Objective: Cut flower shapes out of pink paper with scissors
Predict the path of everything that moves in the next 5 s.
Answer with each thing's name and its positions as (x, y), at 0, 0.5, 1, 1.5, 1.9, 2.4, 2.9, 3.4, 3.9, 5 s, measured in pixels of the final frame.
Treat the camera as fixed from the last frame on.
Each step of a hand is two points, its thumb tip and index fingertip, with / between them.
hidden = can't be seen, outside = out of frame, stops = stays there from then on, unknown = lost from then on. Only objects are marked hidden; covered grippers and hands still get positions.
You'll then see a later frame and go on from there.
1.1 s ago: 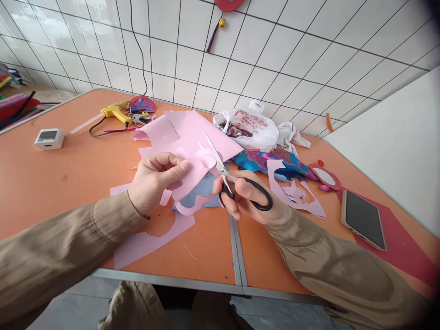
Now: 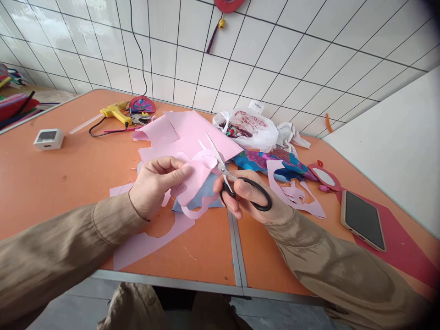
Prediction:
left hand: (200, 168)/(187, 177) (201, 166)/(186, 176) (197, 166)/(184, 174) (195, 165)/(183, 175) (194, 167)/(182, 173) (190, 166)/(180, 172) (189, 166)/(178, 172) (188, 165)/(177, 171) (192, 167)/(180, 173) (194, 171)/(179, 176)
right hand: (230, 180)/(217, 193) (230, 183)/(217, 193) (228, 187)/(217, 194) (229, 187)/(217, 196) (228, 188)/(220, 197) (228, 191)/(219, 200) (228, 191)/(219, 201) (228, 193)/(218, 201) (232, 191)/(220, 200) (233, 194)/(228, 204)

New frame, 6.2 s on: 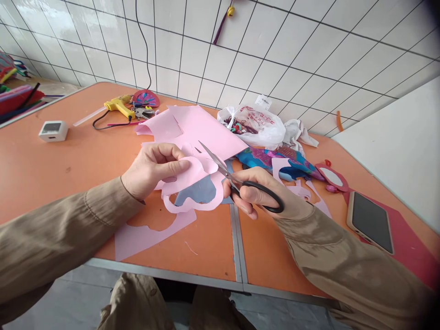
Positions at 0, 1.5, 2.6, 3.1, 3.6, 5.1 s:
black-handled scissors: (230, 177) (229, 178) (230, 177) (232, 176) (261, 142) (234, 149)
pink paper flower cutout: (194, 177) (192, 172) (192, 171) (190, 166) (196, 166) (210, 175)
left hand: (198, 164)/(180, 169) (192, 162)/(181, 164) (191, 160)/(180, 164) (185, 150)/(172, 157) (193, 157)/(180, 164) (228, 187)/(208, 164)
right hand: (237, 190)/(227, 197) (235, 191)/(226, 198) (239, 189)/(225, 197) (246, 189)/(229, 199) (243, 156)/(240, 151) (205, 172)/(215, 153)

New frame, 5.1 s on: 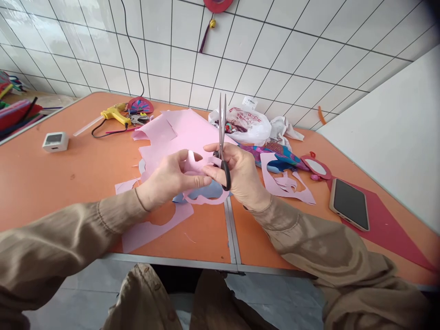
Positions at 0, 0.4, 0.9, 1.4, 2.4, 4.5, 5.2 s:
black-handled scissors: (221, 148) (241, 131) (266, 114) (256, 111) (257, 113) (283, 127) (251, 123)
pink paper flower cutout: (202, 172) (214, 158) (225, 136) (221, 131) (220, 133) (217, 135) (213, 146)
left hand: (218, 181)/(200, 164) (225, 162)/(205, 163) (237, 130)/(219, 134) (228, 126)/(216, 112) (224, 127)/(210, 130) (222, 123)/(217, 126) (231, 131)/(218, 140)
right hand: (198, 170)/(206, 153) (214, 156)/(218, 139) (237, 130)/(238, 117) (231, 129)/(233, 115) (233, 130)/(233, 117) (282, 148)/(261, 147) (230, 140)/(230, 131)

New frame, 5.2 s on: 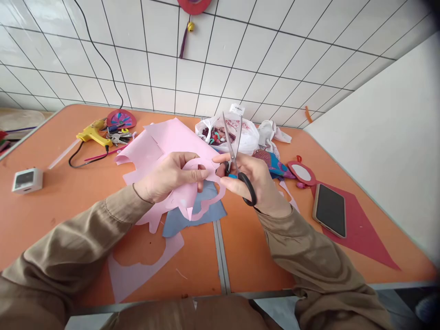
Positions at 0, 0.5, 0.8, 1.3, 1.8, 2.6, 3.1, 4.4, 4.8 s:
black-handled scissors: (234, 162) (226, 173) (225, 173) (222, 173) (217, 172) stops
left hand: (214, 172)/(202, 177) (209, 166)/(200, 177) (212, 167)/(205, 173) (207, 164)/(205, 171) (207, 165)/(203, 172) (208, 166)/(206, 171) (207, 165)/(206, 171) (209, 169)/(203, 175) (209, 168)/(202, 175)
right hand: (213, 182)/(213, 166) (220, 194)/(212, 181) unknown

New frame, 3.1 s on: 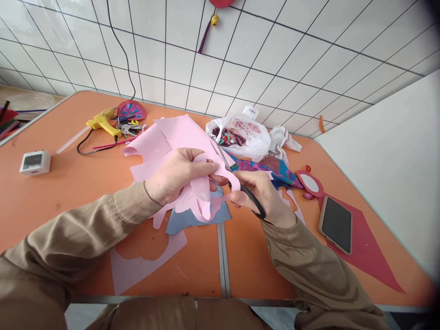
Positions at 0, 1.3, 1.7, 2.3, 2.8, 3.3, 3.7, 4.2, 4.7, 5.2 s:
right hand: (225, 196)/(225, 193) (225, 198)/(234, 199) (226, 198)/(235, 199) (226, 200)/(235, 199) (226, 200)/(238, 199) (226, 199)/(240, 199) (225, 198)/(234, 199) stops

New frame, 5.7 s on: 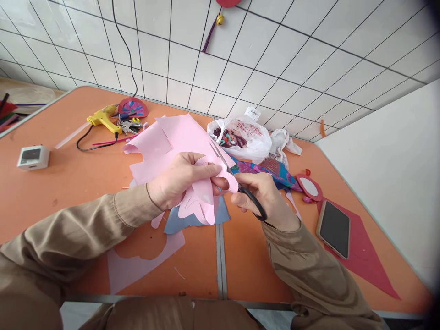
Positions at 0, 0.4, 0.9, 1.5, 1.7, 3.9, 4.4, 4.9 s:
black-handled scissors: (230, 172) (230, 172) (244, 171) (245, 170) (243, 170) (257, 170) (230, 182) (217, 188)
pink paper flower cutout: (206, 188) (206, 188) (209, 191) (208, 192) (206, 193) (218, 187) (218, 180) (212, 185)
left hand: (224, 167)/(223, 178) (225, 167)/(223, 178) (225, 169)/(222, 177) (224, 172)/(216, 182) (224, 177)/(217, 184) (222, 182)/(219, 171) (213, 180)/(213, 175) (208, 180)/(208, 175)
right hand: (225, 196)/(239, 199) (224, 196)/(237, 199) (245, 190)/(231, 187) (244, 191)/(229, 184) (236, 193)/(226, 181) (234, 190)/(236, 181) unknown

